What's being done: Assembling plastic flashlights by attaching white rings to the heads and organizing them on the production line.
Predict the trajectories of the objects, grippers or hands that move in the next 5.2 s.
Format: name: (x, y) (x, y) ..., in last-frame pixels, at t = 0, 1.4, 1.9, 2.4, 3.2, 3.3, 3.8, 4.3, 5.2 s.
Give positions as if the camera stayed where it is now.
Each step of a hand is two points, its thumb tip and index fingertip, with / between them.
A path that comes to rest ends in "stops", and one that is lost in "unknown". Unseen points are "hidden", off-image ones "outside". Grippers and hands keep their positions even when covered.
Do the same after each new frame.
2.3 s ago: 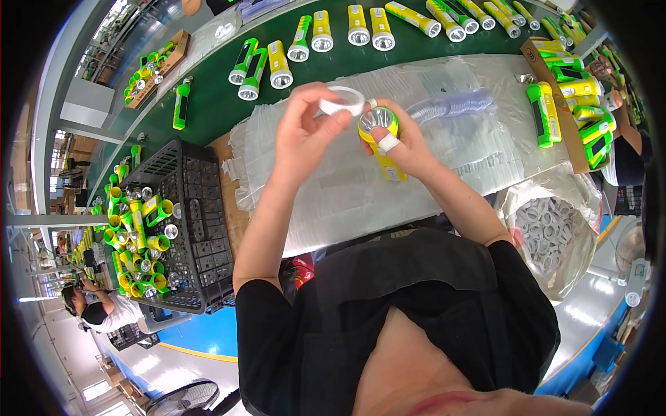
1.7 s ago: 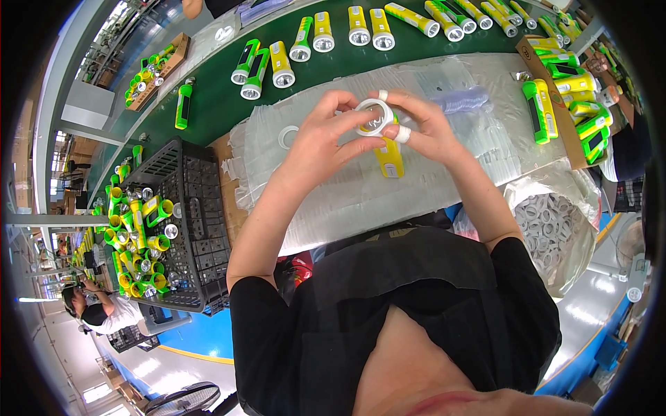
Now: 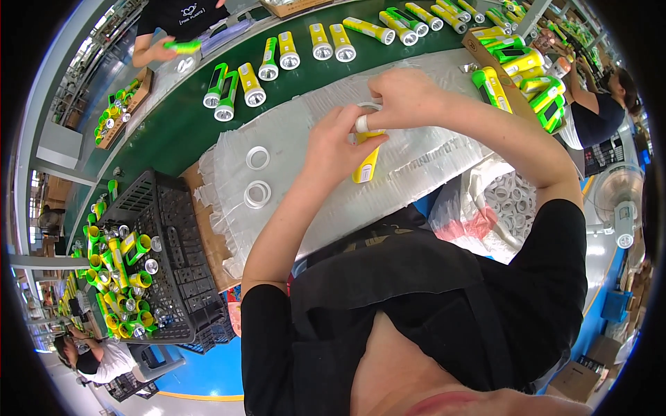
yellow and green flashlight: (366, 152) (269, 106) (195, 107) (206, 110) stops
yellow and green flashlight: (486, 89) (486, 89) (482, 98) (389, 123) (405, 165) (408, 165) (378, 183) (329, 148) (341, 151)
white plastic ring: (368, 112) (217, 112) (213, 118) (208, 125) stops
white plastic ring: (257, 193) (257, 193) (257, 193) (257, 193) (257, 193) (257, 193) (257, 193) (257, 193) (328, 126)
left hand: (377, 138)/(366, 115) (212, 118)/(212, 111) (200, 112)/(187, 114) (356, 111)/(366, 108) (374, 131)/(357, 105) (372, 132)/(358, 107) (352, 160)/(365, 145) (275, 192)/(259, 170) (334, 155)/(326, 129)
right hand: (365, 123)/(381, 103) (384, 90)/(385, 80) (469, 92)/(482, 78) (374, 141)/(390, 104) (397, 134)/(383, 129) (398, 134)/(384, 130) (354, 162)/(343, 156) (321, 134)/(312, 119) (339, 138)/(330, 105)

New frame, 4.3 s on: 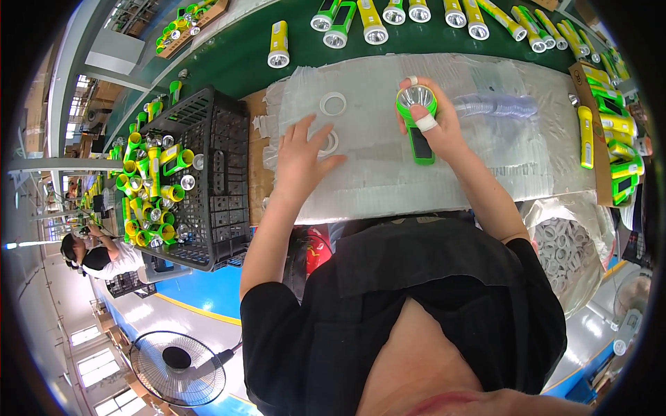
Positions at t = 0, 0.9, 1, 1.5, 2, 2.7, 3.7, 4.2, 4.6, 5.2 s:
yellow and green flashlight: (418, 127) (439, 139) (444, 142) (447, 149) (448, 161) (441, 151) (306, 7) (343, 19) stops
yellow and green flashlight: (586, 136) (586, 136) (586, 136) (586, 136) (586, 136) (586, 136) (586, 136) (583, 124) (502, 116) (464, 192)
white plastic ring: (327, 140) (424, 102) (439, 104) (458, 111) (460, 119) (450, 104) (273, 19) (346, 33) stops
left hand: (340, 146)/(330, 119) (417, 133)/(418, 103) (429, 134)/(429, 102) (453, 133)/(448, 108) (455, 131)/(450, 106) (452, 122)/(446, 97) (283, 15)/(269, 15) (437, 59)/(435, 51) (451, 83)/(453, 91) (458, 155)/(459, 133)
right hand: (409, 105)/(403, 85) (427, 116)/(429, 80) (444, 115)/(444, 80) (459, 122)/(464, 97) (452, 130)/(457, 93) (435, 104)/(463, 86) (561, 104)/(577, 98) (566, 113)/(583, 106) (471, 123)/(498, 89) (452, 144)/(430, 131)

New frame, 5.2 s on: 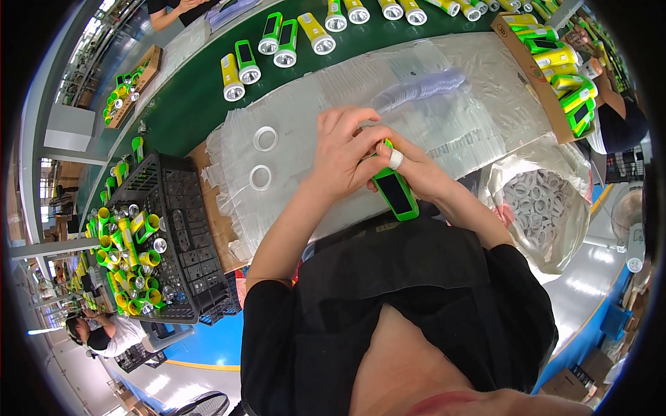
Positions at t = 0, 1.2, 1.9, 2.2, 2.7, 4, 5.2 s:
yellow and green flashlight: (393, 185) (378, 178) (326, 149) (330, 146) (326, 127) (348, 134) (328, 138)
white plastic ring: (264, 138) (264, 138) (264, 138) (264, 138) (264, 138) (355, 95) (316, 117)
left hand: (388, 150)/(387, 128) (355, 142)/(374, 130) (313, 126)/(319, 98) (336, 128)/(338, 102) (290, 129)/(270, 105) (369, 120)/(352, 98) (341, 121)/(321, 104)
right hand: (380, 142)/(360, 135) (363, 147)/(349, 141) (326, 143)/(309, 117) (333, 149)/(315, 116) (321, 118)/(316, 96) (375, 104)/(361, 84) (329, 162)/(338, 137)

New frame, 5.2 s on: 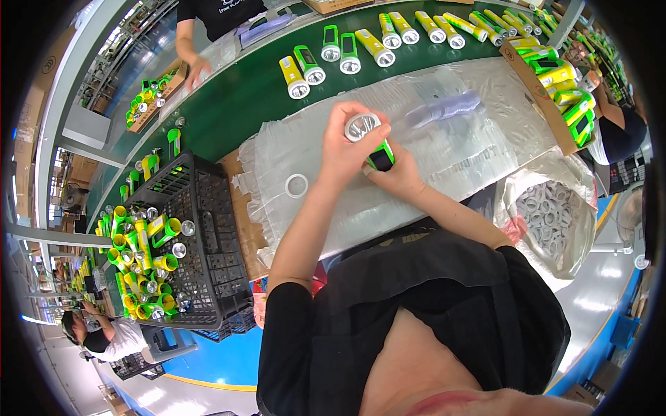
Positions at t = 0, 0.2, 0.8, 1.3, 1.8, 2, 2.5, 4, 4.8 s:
yellow and green flashlight: (375, 146) (358, 183) (239, 92) (254, 88) stops
white plastic ring: (362, 127) (337, 155) (280, 121) (252, 105) stops
bunch of white plastic rings: hidden hidden hidden hidden (523, 214) (522, 211) (517, 208) (541, 208) (543, 125)
left hand: (385, 132)/(367, 115) (352, 149)/(353, 122) (262, 77)/(249, 73) (525, 221)/(537, 191) (505, 219)/(519, 201) (504, 217)/(518, 203) (507, 218)/(520, 204) (536, 214)/(541, 205) (528, 136)/(530, 125)
right hand: (365, 173)/(373, 152) (371, 215)/(365, 208) (546, 207)/(550, 211) (546, 201)/(560, 202) (533, 227)/(545, 210) (530, 235)/(539, 210) (519, 229)/(531, 203) (545, 220)/(551, 202) (549, 140)/(546, 108)

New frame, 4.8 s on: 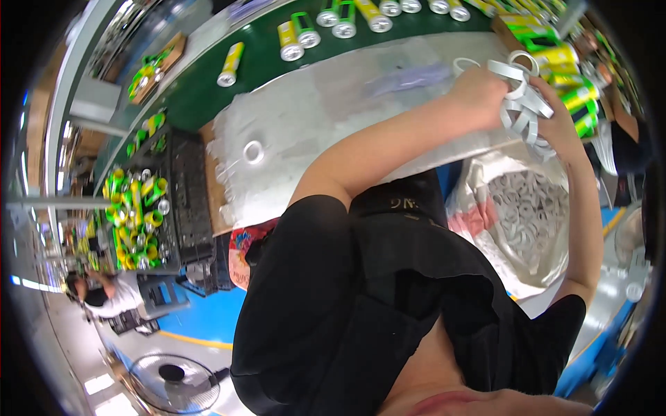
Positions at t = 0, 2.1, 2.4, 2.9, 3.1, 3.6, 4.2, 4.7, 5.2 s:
bunch of white plastic rings: (520, 99) (259, 148) stops
bunch of yellow and green flashlight bodies: hidden (135, 218) (135, 207) (136, 208) (136, 208) (128, 207) (154, 203) (119, 195) (203, 76)
yellow and green flashlight: hidden hidden hidden hidden hidden hidden (162, 184) (135, 180) (245, 83)
left hand: (496, 110)/(500, 97) (133, 232)/(113, 223) (137, 227)/(124, 211) (139, 218)/(128, 208) (136, 214)/(135, 210) (130, 210)/(125, 201) (137, 199)/(151, 197) (107, 197)/(118, 187) (176, 73)/(202, 56)
right hand: (522, 115)/(522, 78) (142, 213)/(149, 209) (142, 208)/(147, 205) (144, 195)/(144, 197) (142, 193)/(142, 197) (125, 189)/(125, 192) (154, 189)/(162, 186) (121, 184)/(127, 184) (215, 68)/(222, 60)

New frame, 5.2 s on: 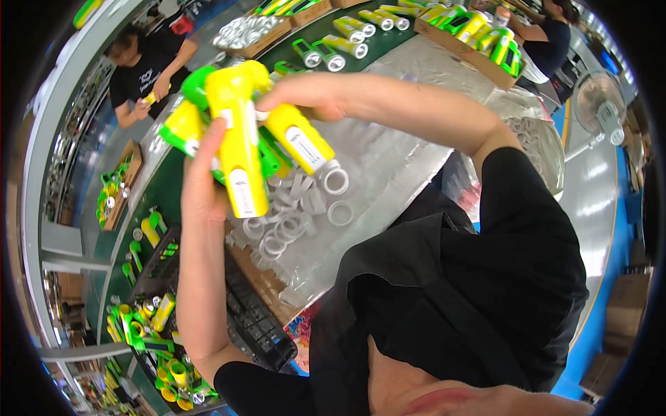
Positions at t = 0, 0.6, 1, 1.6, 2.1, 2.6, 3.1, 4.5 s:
bunch of yellow and green flashlight bodies: (239, 127) (446, 61) (436, 69) stops
yellow and green flashlight: (291, 127) (470, 66) (466, 53) (474, 73) (425, 138) (416, 161) (423, 138) (350, 132)
white plastic ring: (238, 166) (238, 166) (238, 166) (238, 166) (238, 166) (238, 166) (238, 166) (247, 137)
left hand: (213, 121)/(226, 109) (448, 49)/(435, 46) (429, 56)/(417, 59) (422, 60)/(402, 61) (404, 101)/(411, 95) (406, 142)/(407, 127) (369, 133)/(350, 114) (258, 144)/(250, 143)
right hand: (254, 115)/(246, 113) (452, 52)/(438, 51) (455, 51)/(456, 45) (468, 47)/(460, 50) (432, 142)/(406, 134) (391, 152)/(374, 154) (413, 112)/(394, 115) (334, 128)/(323, 120)

